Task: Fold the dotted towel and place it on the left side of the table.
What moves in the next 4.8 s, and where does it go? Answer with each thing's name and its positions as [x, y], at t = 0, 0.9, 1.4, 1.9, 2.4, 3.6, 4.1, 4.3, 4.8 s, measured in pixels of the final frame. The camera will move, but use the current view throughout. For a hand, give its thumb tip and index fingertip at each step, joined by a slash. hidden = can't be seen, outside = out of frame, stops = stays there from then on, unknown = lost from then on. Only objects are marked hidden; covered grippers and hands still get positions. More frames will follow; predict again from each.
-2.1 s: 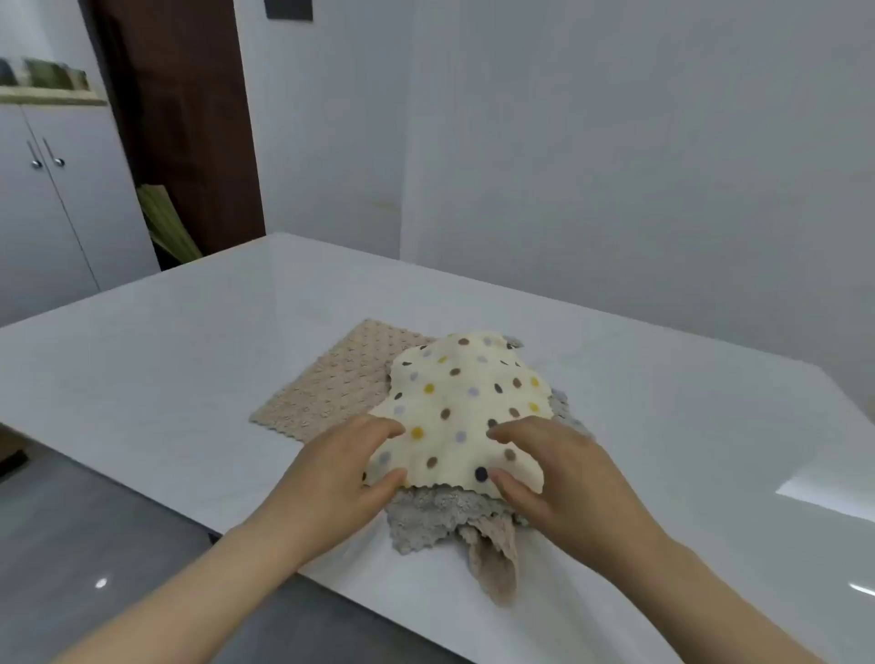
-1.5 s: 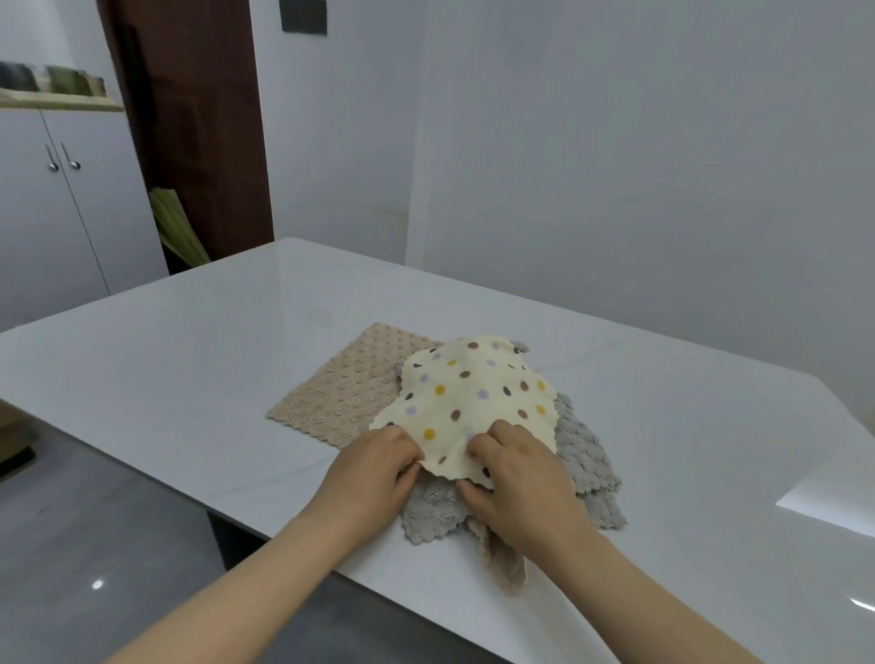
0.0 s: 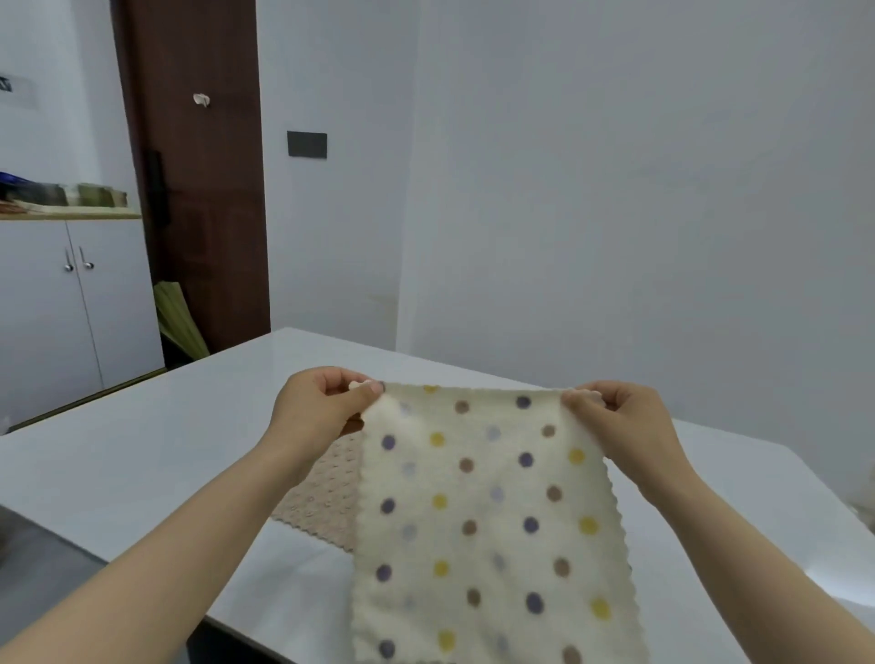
cream polka-dot towel: [489, 531] [452, 521] [450, 549] [457, 560] [442, 557] [435, 568] [414, 523] [420, 498] [438, 500]
left hand: [379, 382]/[377, 389] [403, 407]/[409, 416] [423, 451]/[426, 456] [437, 422]/[442, 425] [452, 414]/[460, 421] [450, 416]/[462, 424] [406, 385]/[418, 395] [389, 375]/[399, 382] [393, 367]/[401, 373]
right hand: [574, 397]/[586, 425] [517, 454]/[505, 437] [487, 470]/[494, 476] [473, 443]/[483, 450] [465, 423]/[476, 431] [457, 430]/[472, 438] [495, 439]/[503, 443] [507, 430]/[505, 427] [514, 394]/[513, 403]

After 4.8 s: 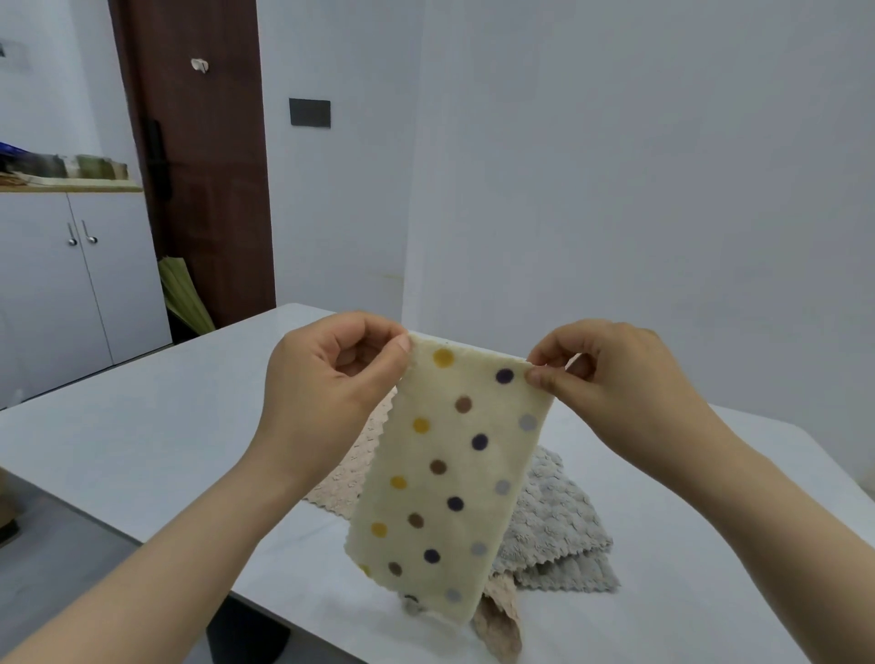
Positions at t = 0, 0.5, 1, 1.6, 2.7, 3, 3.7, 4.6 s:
cream polka-dot towel: [448, 474] [462, 453] [509, 460] [550, 493] [480, 503] [466, 489] [468, 471] [295, 537]
left hand: [402, 337]/[411, 343] [394, 336]/[409, 348] [440, 355]/[452, 361] [520, 383]/[520, 383] [462, 482]/[443, 482] [407, 515]/[389, 488] [378, 543]/[391, 542] [189, 582]/[193, 578]
right hand: [529, 367]/[527, 376] [552, 359]/[536, 359] [577, 365]/[569, 353] [616, 376]/[615, 368] [513, 362]/[539, 396] [504, 362]/[532, 393] [480, 365]/[497, 390] [398, 531]/[385, 538]

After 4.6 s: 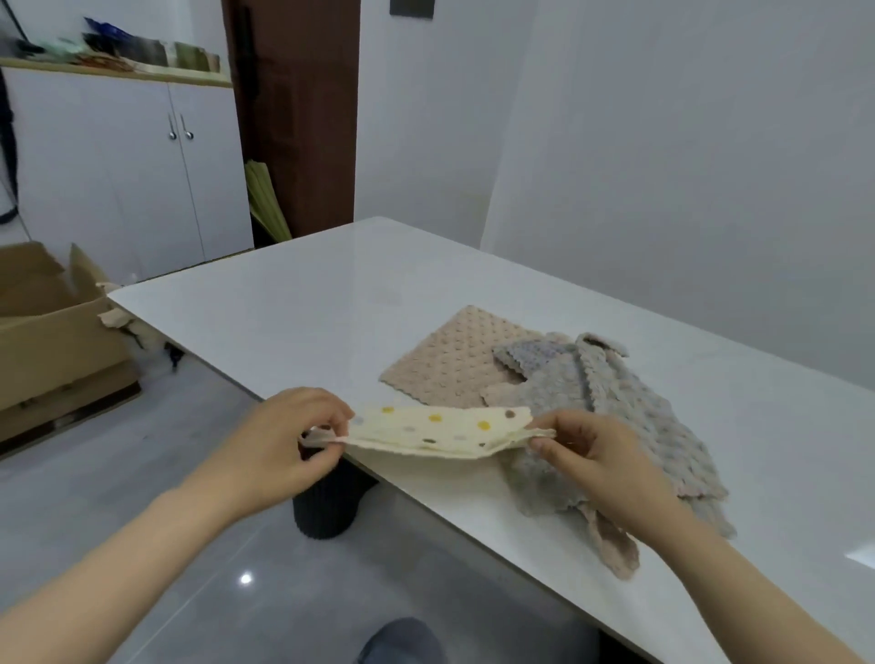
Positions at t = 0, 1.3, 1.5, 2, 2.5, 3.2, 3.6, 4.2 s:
cream polka-dot towel: [435, 429] [477, 425] [473, 428] [463, 456] stops
left hand: [341, 449]/[344, 447] [445, 450]/[451, 441] [439, 437]/[451, 421] [406, 403]/[421, 416] [412, 434]/[397, 434] [403, 461]/[389, 445] [401, 470]/[390, 450] [406, 468]/[397, 453]
right hand: [533, 441]/[522, 444] [511, 334]/[491, 322] [509, 342]/[491, 330] [494, 404]/[480, 393] [474, 474]/[461, 470] [466, 494]/[453, 493] [465, 508]/[453, 504] [467, 502]/[464, 501]

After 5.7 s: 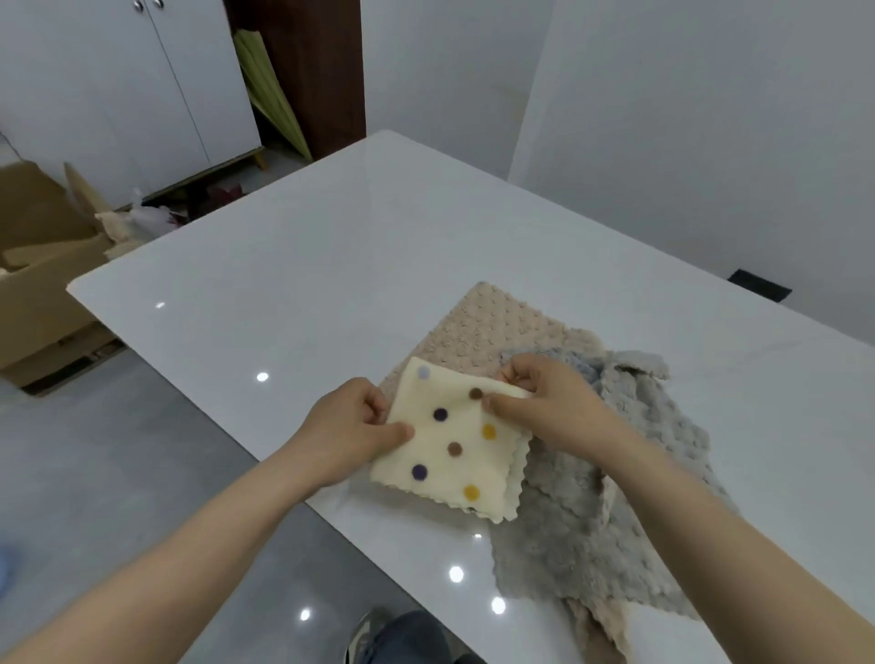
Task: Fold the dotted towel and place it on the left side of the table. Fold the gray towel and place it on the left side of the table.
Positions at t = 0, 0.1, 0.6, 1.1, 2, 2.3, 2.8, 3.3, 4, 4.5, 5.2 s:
cream polka-dot towel: [453, 441] [456, 420] [420, 327] [289, 243] [274, 187] [273, 180] [302, 179] [314, 198] [304, 192] stops
left hand: [409, 425]/[383, 416] [408, 400]/[381, 395] [359, 295]/[357, 308] [227, 208]/[228, 222] [234, 159]/[224, 174] [238, 151]/[230, 166] [278, 155]/[272, 161] [288, 177]/[280, 180] [278, 162]/[269, 163] [263, 159]/[265, 163] [295, 237]/[298, 238]
right hand: [485, 396]/[498, 395] [489, 371]/[502, 371] [465, 263]/[471, 270] [330, 190]/[342, 195] [315, 151]/[316, 157] [311, 147]/[311, 157] [337, 154]/[335, 159] [346, 176]/[345, 178] [342, 177]/[359, 182] [318, 191]/[326, 192] [356, 271]/[356, 266]

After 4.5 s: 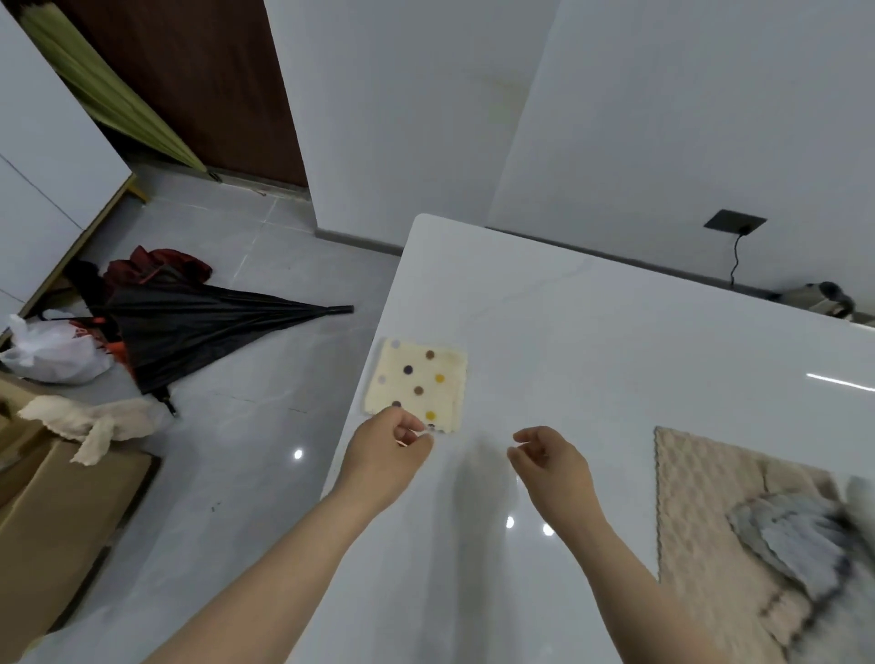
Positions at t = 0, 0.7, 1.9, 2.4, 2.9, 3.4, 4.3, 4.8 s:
gray textured towel: [841, 602] [841, 602] [841, 602] outside outside outside outside outside
left hand: [427, 429]/[422, 425] [623, 606]/[613, 595] outside outside outside outside outside outside
right hand: [517, 449]/[514, 436] [706, 619]/[693, 603] outside outside outside outside outside outside

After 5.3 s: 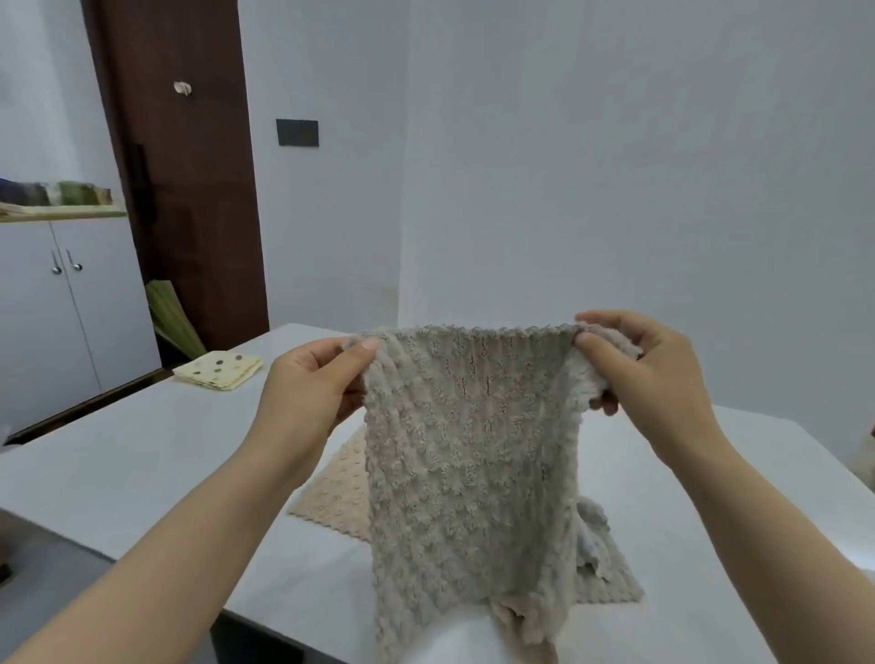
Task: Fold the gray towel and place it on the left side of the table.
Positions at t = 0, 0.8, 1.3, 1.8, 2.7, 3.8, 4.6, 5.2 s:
gray textured towel: [476, 465] [449, 505] [447, 499] [454, 509] [420, 555] [408, 563] [403, 520] [402, 522]
left hand: [377, 341]/[386, 354] [383, 367]/[394, 369] [387, 372]/[396, 373] [419, 350]/[429, 353] [445, 408]/[454, 400] [414, 409]/[427, 398] [354, 381]/[361, 379] [363, 381]/[371, 383]
right hand: [583, 332]/[576, 324] [540, 376]/[516, 394] [525, 386]/[510, 401] [497, 366]/[505, 368] [453, 401]/[462, 441] [445, 417]/[456, 452] [482, 422]/[485, 406] [494, 427]/[503, 439]

